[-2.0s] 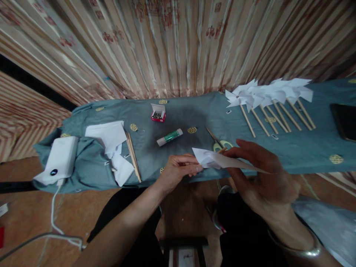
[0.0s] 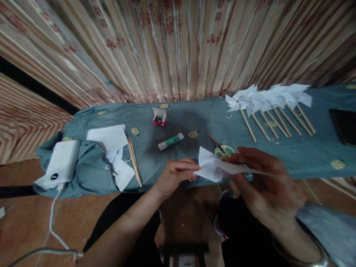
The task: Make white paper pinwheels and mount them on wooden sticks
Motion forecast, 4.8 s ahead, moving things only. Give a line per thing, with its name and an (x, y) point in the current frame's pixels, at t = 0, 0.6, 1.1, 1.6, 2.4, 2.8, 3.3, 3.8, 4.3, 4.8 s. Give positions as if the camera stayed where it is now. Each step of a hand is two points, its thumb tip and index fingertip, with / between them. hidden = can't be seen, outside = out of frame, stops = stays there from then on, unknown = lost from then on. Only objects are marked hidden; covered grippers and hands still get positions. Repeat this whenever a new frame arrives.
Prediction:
white paper pinwheel on wooden stick: (217, 165) (221, 160) (203, 168) (187, 172) (187, 172) (187, 172) (187, 171) (187, 171) (188, 170) (195, 150)
left hand: (201, 174)/(201, 172) (202, 173)/(204, 170) (198, 188)/(198, 182) (186, 191)/(185, 187) (191, 193)/(191, 193) (191, 195)/(191, 196) (192, 194)/(191, 196) (191, 195)/(191, 197) (192, 196)/(193, 194) (197, 175)/(198, 174)
right hand: (229, 171)/(236, 152) (225, 159)/(229, 146) (202, 168)/(205, 159) (187, 173)/(186, 164) (187, 173)/(185, 164) (188, 173)/(184, 162) (187, 172)/(185, 161) (187, 172)/(186, 161) (187, 168)/(188, 162) (225, 129)/(224, 130)

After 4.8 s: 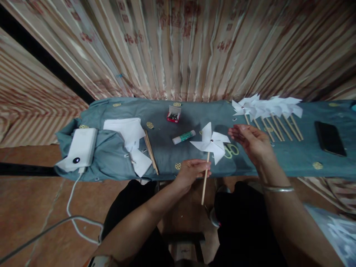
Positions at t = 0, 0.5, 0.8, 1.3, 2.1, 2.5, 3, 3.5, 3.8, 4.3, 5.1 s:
white paper pinwheel on wooden stick: (211, 144) (214, 127) (216, 128) (212, 118) (214, 125) (223, 135) (226, 135) (225, 131) (225, 131) (222, 130) (218, 126)
left hand: (214, 163)/(211, 164) (220, 145)/(215, 148) (220, 145)/(216, 147) (214, 135)/(212, 134) (216, 154)/(209, 150) (220, 163)/(214, 159) (221, 161)/(217, 158) (220, 158)/(215, 154) (221, 157)/(214, 154) (219, 156)/(214, 153) (214, 153)/(210, 149)
right hand: (238, 128)/(235, 129) (233, 131)/(232, 133) (238, 128)/(233, 131) (210, 157)/(209, 157) (218, 156)/(215, 160) (260, 122)/(250, 124) (245, 126)/(245, 126) (237, 132)/(235, 127) (229, 136)/(229, 129) (232, 131)/(229, 131) (226, 136)/(225, 139)

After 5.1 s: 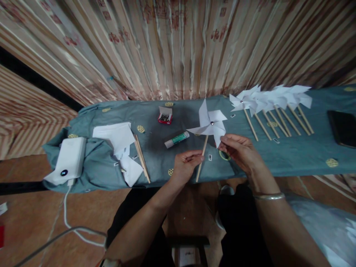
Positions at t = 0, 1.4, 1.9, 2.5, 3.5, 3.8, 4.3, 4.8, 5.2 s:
white paper pinwheel on wooden stick: (211, 127) (217, 130) (214, 128) (211, 126) (216, 129) (217, 130) (213, 128) stops
right hand: (220, 138)/(220, 141) (234, 129)/(238, 129) (229, 132)/(231, 134) (218, 138)/(220, 142) (245, 127)/(245, 131) (235, 128)/(236, 131) (230, 132)/(232, 133) (223, 137)/(225, 139) (218, 141)/(219, 143)

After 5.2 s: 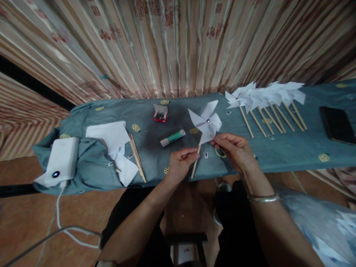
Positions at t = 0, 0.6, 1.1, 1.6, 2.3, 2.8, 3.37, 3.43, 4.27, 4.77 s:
white paper pinwheel on wooden stick: (207, 125) (209, 126) (215, 130) (214, 130) (214, 130) (213, 124) (203, 115) (204, 114) (233, 99) (231, 103)
left hand: (202, 155)/(200, 150) (203, 156)/(201, 152) (206, 160)/(204, 155) (205, 158)/(205, 154) (206, 158)/(207, 154) (209, 154)/(208, 150) (210, 146)/(206, 142) (210, 146)/(206, 141) (211, 151)/(214, 162) (205, 144)/(214, 163)
right hand: (213, 139)/(214, 141) (231, 134)/(230, 140) (226, 131)/(228, 133) (220, 136)/(223, 137) (214, 143)/(214, 143) (207, 152)/(211, 157) (200, 167)/(209, 170) (202, 164)/(211, 170) (237, 130)/(241, 132) (237, 130)/(240, 127)

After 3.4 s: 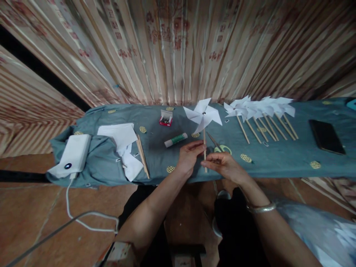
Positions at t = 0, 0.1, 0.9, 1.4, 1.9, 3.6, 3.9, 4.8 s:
white paper pinwheel on wooden stick: (204, 118) (205, 117) (231, 109) (230, 112) hidden (228, 114) stops
white paper square: (125, 136) (125, 136) (125, 136) (125, 136) (125, 136) (130, 137) (130, 138) (189, 160)
left hand: (209, 145)/(206, 142) (209, 145)/(207, 142) (211, 151)/(213, 160) (205, 143)/(213, 162) (208, 149)/(215, 168) (135, 144)/(131, 136) (131, 139)/(132, 137) (191, 169)/(191, 170)
right hand: (200, 163)/(208, 169) (202, 162)/(210, 169) (235, 136)/(238, 138) (235, 137)/(238, 134) unknown

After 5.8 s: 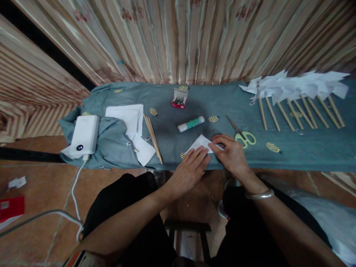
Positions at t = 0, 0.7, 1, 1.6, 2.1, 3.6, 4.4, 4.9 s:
white paper square: (201, 145) (201, 145) (201, 145) (204, 145) (206, 147) (227, 139) (216, 151) (210, 152)
left hand: (203, 171)/(211, 159) (203, 172)/(210, 157) (202, 172)/(208, 157) (198, 170)/(207, 157) (187, 171)/(193, 160) (216, 147)/(216, 146) (195, 156)/(200, 156) (201, 162)/(205, 161)
right hand: (210, 143)/(211, 145) (210, 142)/(211, 146) (209, 142)/(210, 145) (219, 147)/(219, 137) (227, 149)/(222, 141) (219, 155)/(219, 143) (226, 163)/(215, 153) (218, 166)/(208, 162)

